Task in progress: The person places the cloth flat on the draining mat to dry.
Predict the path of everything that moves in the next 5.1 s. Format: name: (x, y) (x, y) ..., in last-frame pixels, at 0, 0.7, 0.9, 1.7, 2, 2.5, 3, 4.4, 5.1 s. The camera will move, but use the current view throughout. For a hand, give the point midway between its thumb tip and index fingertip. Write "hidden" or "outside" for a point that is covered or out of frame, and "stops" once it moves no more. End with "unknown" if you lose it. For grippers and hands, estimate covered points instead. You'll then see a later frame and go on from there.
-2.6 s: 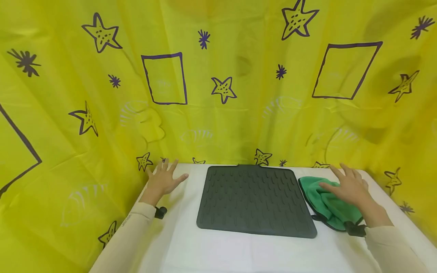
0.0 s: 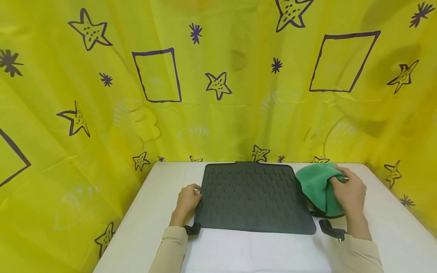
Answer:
green cloth with black trim: (322, 189) (302, 185) (290, 185) (266, 190) (257, 191) (258, 191) (257, 191) (257, 189) (257, 187)
left hand: (203, 193) (203, 193) (203, 193) (204, 193) (204, 192) (204, 192) (227, 198) (234, 194) (224, 190)
right hand: (339, 172) (317, 166) (307, 166) unknown

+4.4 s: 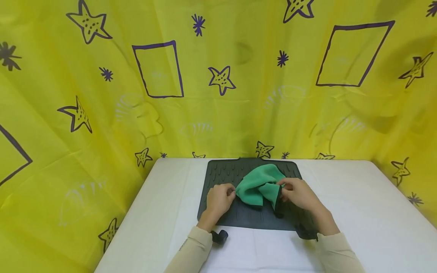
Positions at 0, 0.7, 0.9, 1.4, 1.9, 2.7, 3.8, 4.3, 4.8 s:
green cloth with black trim: (261, 187) (261, 184) (260, 184) (260, 185) (261, 185) (261, 184) (259, 194) (257, 198) (258, 198)
left hand: (238, 191) (227, 187) (224, 186) (225, 196) (232, 200) (223, 179) (219, 188) (221, 193) (220, 185)
right hand: (284, 189) (295, 179) (298, 179) (301, 186) (300, 199) (304, 188) (305, 210) (301, 209) (299, 198)

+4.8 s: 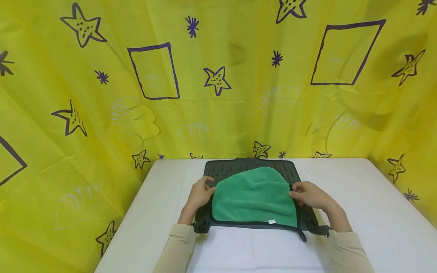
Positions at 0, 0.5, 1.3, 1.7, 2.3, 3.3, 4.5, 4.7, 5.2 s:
left hand: (217, 185) (216, 191) (223, 187) (227, 185) (221, 192) (233, 185) (222, 171) (227, 172) (226, 167)
right hand: (296, 197) (298, 200) (289, 186) (288, 182) (288, 189) (289, 182) (284, 169) (280, 169) (278, 165)

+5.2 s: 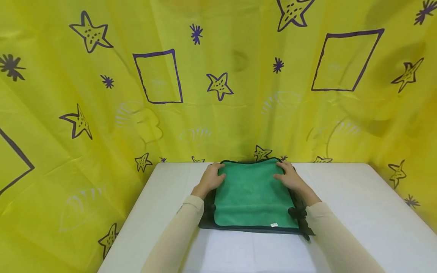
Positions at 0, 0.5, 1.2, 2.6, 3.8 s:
left hand: (228, 170) (229, 171) (223, 185) (222, 207) (223, 206)
right hand: (279, 169) (279, 173) (284, 188) (300, 212) (293, 207)

